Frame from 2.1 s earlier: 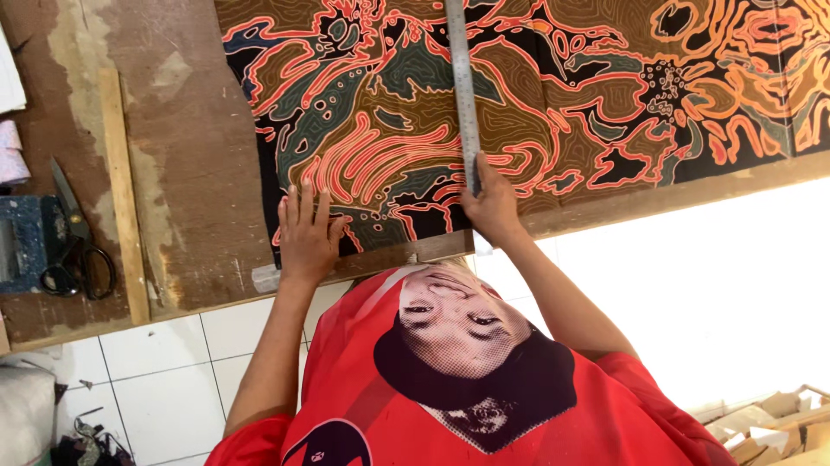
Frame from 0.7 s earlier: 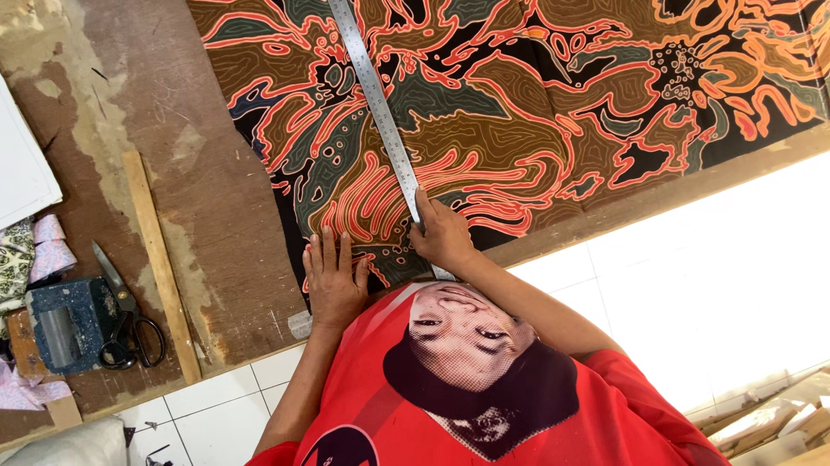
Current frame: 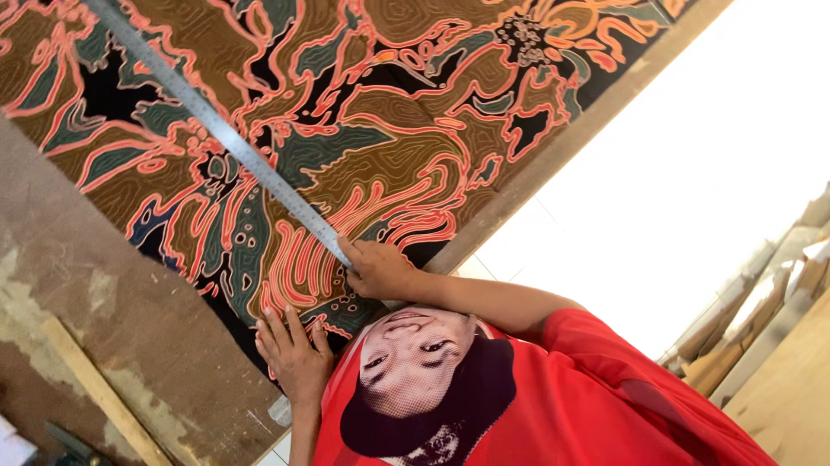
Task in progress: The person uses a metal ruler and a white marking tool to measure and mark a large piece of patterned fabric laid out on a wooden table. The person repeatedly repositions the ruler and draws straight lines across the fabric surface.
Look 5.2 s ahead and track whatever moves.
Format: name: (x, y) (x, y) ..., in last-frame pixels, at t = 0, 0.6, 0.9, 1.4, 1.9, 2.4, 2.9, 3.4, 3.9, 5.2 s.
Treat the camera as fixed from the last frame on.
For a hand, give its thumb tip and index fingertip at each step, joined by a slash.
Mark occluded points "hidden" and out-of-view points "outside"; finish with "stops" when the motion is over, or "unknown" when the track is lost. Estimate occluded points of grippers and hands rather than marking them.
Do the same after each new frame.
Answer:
long metal ruler: (246, 155) (259, 178) (268, 188) (267, 184) (309, 175) (329, 170) (337, 157) (317, 165) (312, 170) (311, 175)
right hand: (350, 274)/(341, 238) (349, 273)/(336, 237) (349, 276)/(334, 239) (348, 268)/(332, 232) (364, 246)/(356, 209) (380, 237)/(373, 203) (385, 225)/(379, 192) (381, 247)/(377, 212) (376, 253)/(371, 220) (371, 251)/(366, 220)

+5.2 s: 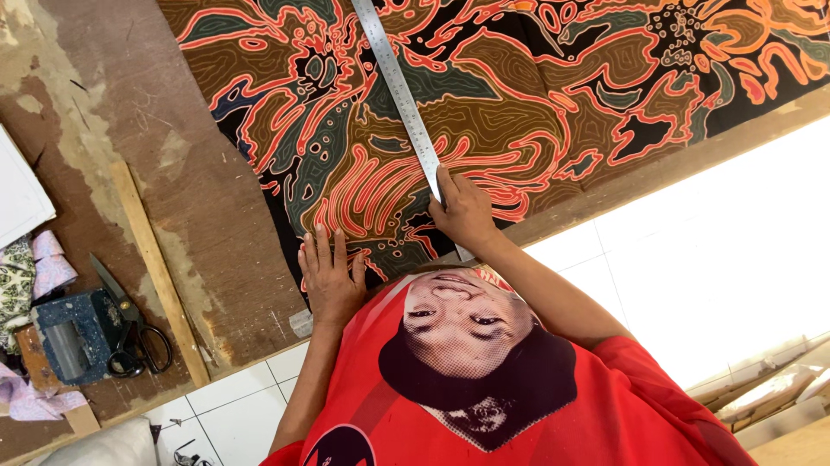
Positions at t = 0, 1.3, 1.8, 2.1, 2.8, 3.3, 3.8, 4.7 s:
long metal ruler: (403, 101) (410, 110) (403, 105) (399, 102) (401, 73) (397, 75) stops
left hand: (361, 255)/(337, 231) (357, 258)/(333, 239) (323, 230)/(310, 221) (284, 188)/(258, 165) stops
right hand: (432, 200)/(440, 167) (427, 183)/(439, 154) (425, 191)/(441, 161) (442, 214)/(448, 193) (455, 216)/(461, 204) stops

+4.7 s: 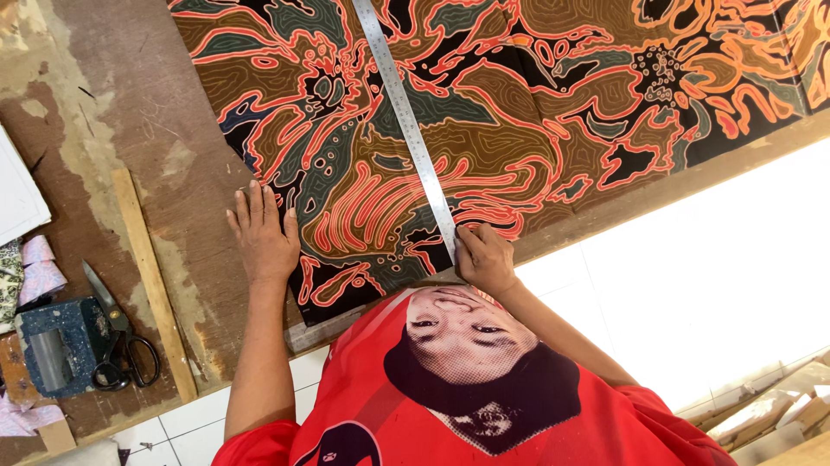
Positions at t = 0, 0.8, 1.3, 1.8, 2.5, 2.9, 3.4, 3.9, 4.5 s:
right hand: (459, 241)/(459, 228) (297, 314)/(261, 301) (295, 292)/(247, 272) (545, 21)/outside (523, 84)/(519, 23) (568, 45)/outside (578, 66)/(586, 15) (386, 105)/(380, 63) (299, 249)/(247, 219)

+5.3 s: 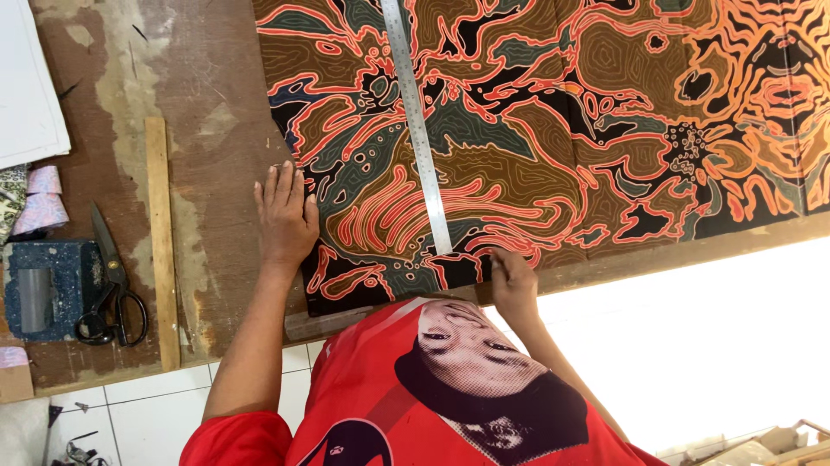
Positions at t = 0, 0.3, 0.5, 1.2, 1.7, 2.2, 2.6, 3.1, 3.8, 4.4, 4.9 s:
long metal ruler: (415, 119) (415, 119) (415, 119) (432, 126) (431, 125) (423, 153) (418, 159) (380, 162) (375, 161) (364, 159) (352, 162)
left hand: (310, 198)/(298, 171) (311, 198)/(299, 171) (311, 197)/(300, 171) (314, 196)/(300, 172) (312, 198)/(299, 173) (308, 203)/(297, 176) (308, 203)/(293, 176) (381, 187)/(376, 152) (382, 191)/(375, 155) (375, 194)/(368, 160) (358, 200)/(351, 166)
right hand: (496, 262)/(495, 250) (478, 270)/(477, 255) (468, 266)/(467, 251) (426, 270)/(430, 248) (422, 275)/(426, 249) (410, 287)/(412, 245) (406, 291)/(408, 242) (394, 283)/(403, 239) (396, 286)/(403, 242) (388, 292)/(397, 248) (377, 298)/(378, 254)

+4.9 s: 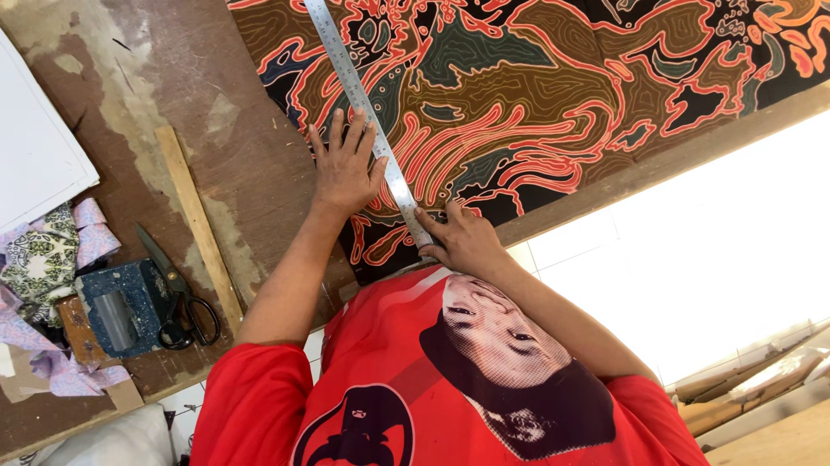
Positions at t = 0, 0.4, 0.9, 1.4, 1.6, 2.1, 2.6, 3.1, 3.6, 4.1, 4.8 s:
long metal ruler: (363, 114) (362, 110) (363, 116) (367, 127) (359, 127) (354, 134) (359, 133) (407, 111) (399, 115) (391, 125) (439, 116)
left hand: (384, 160)/(370, 126) (383, 160)/(371, 128) (383, 162)/(369, 129) (379, 161)/(359, 128) (376, 158)/(360, 129) (380, 191)/(362, 168) (387, 199)/(390, 194) (433, 184)/(436, 178) (366, 166)/(346, 135) (344, 184)/(329, 156) (334, 188)/(333, 178)
right hand: (423, 254)/(416, 210) (423, 257)/(416, 213) (415, 250)/(416, 218) (422, 223)/(416, 217) (414, 222)/(408, 217) (412, 225)/(404, 215) (399, 235)/(392, 214) (430, 219)/(435, 175) (433, 232)/(443, 187) (423, 230)/(430, 188) (467, 199)/(473, 156)

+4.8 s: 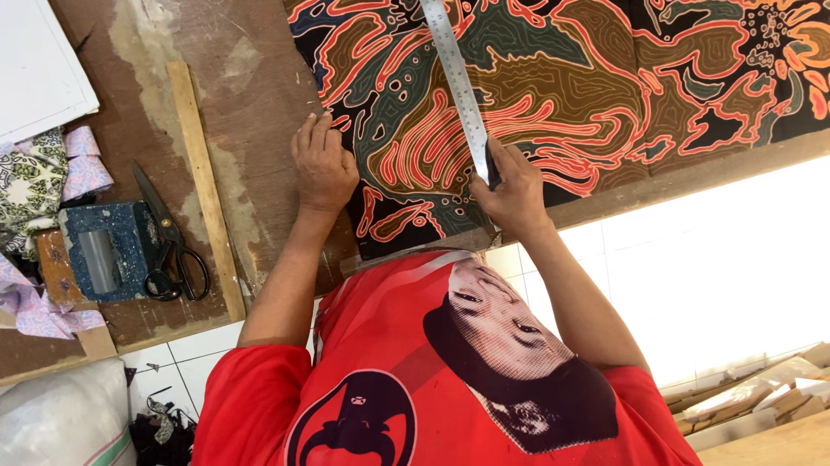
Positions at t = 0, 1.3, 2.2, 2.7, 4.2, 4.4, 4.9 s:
long metal ruler: (460, 85) (477, 85) (450, 97) (442, 112) (392, 133) (390, 113) (384, 95)
left hand: (336, 148)/(337, 136) (332, 150)/(346, 127) (363, 154)/(350, 133) (363, 153)/(349, 133) (382, 127)/(376, 93) (395, 118)/(388, 81) (396, 121)/(390, 86)
right hand: (475, 177)/(489, 133) (495, 168)/(504, 137) (463, 180)/(475, 148) (449, 174)/(461, 141) (422, 245)/(418, 215) (415, 245)/(415, 208) (415, 243)/(416, 197)

